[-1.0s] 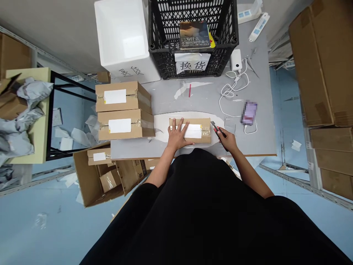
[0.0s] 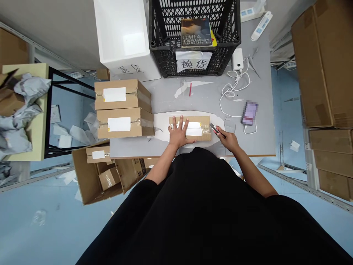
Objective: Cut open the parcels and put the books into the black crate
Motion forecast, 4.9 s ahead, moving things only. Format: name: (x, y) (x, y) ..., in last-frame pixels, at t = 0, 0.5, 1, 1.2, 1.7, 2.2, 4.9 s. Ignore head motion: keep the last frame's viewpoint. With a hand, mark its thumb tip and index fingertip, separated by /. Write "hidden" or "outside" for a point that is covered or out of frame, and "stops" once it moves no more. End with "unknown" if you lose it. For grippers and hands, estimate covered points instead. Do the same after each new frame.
red and black utility knife: (217, 132) (218, 136) (219, 141) (223, 139) (217, 137) hidden (216, 142)
right hand: (218, 134)/(217, 127) (218, 139)/(217, 132) (220, 142)/(219, 136) (219, 142)/(224, 134) (215, 141)/(221, 132) (208, 132)/(205, 127) unknown

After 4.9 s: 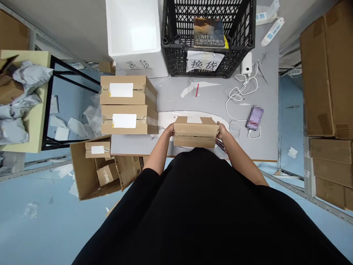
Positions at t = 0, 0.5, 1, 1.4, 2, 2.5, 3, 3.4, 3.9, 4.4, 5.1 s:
small taped cardboard box: (195, 132) (195, 129) (194, 124) stops
red and black utility knife: (221, 145) (220, 145) (219, 144) (218, 144) (231, 134) (188, 122) (185, 120) (185, 119) (186, 120) (187, 120) (199, 119)
left hand: (182, 123)/(180, 125) (177, 121)/(182, 124) (175, 120)/(181, 121) (173, 121)/(178, 118) (174, 124)/(171, 114) (182, 130)/(180, 114) stops

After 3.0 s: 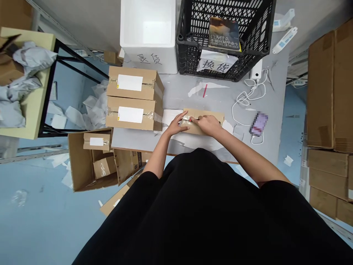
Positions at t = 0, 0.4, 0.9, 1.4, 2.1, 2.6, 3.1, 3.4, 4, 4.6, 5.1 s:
red and black utility knife: (195, 120) (195, 119) (196, 119) (197, 120) (209, 120) (226, 123) (237, 126) (239, 127) (239, 135) (238, 138) (237, 138)
left hand: (188, 128)/(188, 111) (189, 128)/(188, 111) (189, 128)/(188, 111) (189, 129)/(188, 111) (188, 129)/(188, 110) (189, 129)/(187, 111) (189, 129)/(187, 111) (188, 129)/(187, 111) (205, 135)/(201, 117) (215, 139)/(214, 119) (215, 138)/(214, 118)
right hand: (199, 124)/(192, 118) (199, 123)/(191, 118) (199, 124)/(192, 119) (200, 124)/(193, 119) (210, 125)/(202, 121) (229, 129)/(218, 123) (241, 132)/(229, 126) (242, 133)/(230, 127) (232, 130)/(229, 124) (232, 133)/(229, 125) (231, 136)/(228, 128)

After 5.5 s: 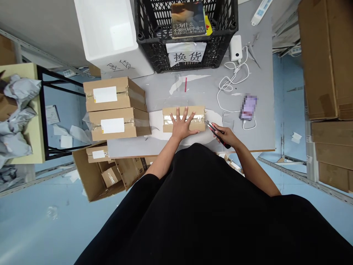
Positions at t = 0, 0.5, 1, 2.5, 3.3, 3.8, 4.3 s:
small taped cardboard box: (184, 119) (184, 120) (184, 120) (185, 126) stops
right hand: (214, 132)/(212, 123) (216, 136)/(215, 129) (218, 138)/(218, 136) (191, 112)/(187, 112) (205, 137)/(204, 133) (199, 133)/(197, 132) (203, 119)/(201, 121)

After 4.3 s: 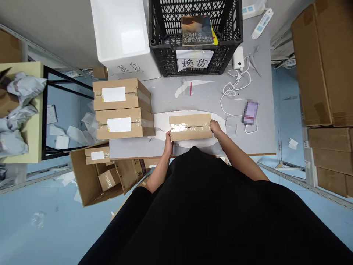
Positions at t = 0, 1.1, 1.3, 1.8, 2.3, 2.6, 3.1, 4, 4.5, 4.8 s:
red and black utility knife: hidden (220, 136) (220, 134) (220, 133) (221, 129) (220, 133) (221, 136) (224, 140) (219, 139) (224, 144)
left hand: (169, 134)/(173, 131) (198, 139)/(192, 123) (198, 141)/(192, 124) (198, 141)/(192, 124) (196, 141)/(192, 124) (196, 141)/(191, 124) (196, 141)/(191, 124) (196, 141)/(192, 124) (192, 130)/(193, 119) (193, 127)/(194, 118)
right hand: (207, 121)/(205, 123) (218, 138)/(220, 132) (217, 134)/(218, 128) (217, 130)/(215, 124) (220, 130)/(216, 124) (219, 134)/(215, 128) (220, 137)/(216, 131) (223, 140)/(222, 134) (219, 140)/(220, 135) (206, 129)/(211, 121)

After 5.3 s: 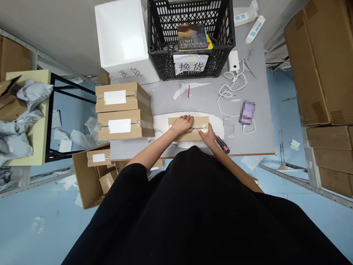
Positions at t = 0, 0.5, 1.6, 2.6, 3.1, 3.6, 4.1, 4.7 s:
left hand: (191, 128)/(192, 119) (195, 123)/(199, 117) (183, 127)/(189, 116) (178, 115)/(174, 113) (178, 135)/(176, 127) (173, 140)/(177, 133) (178, 153)/(179, 144) (185, 137)/(178, 127)
right hand: (199, 130)/(207, 121) (199, 130)/(206, 123) (200, 130)/(205, 123) (199, 130)/(205, 124) (200, 139)/(200, 127) (204, 137)/(203, 133) (201, 153)/(200, 143) (192, 136)/(189, 134)

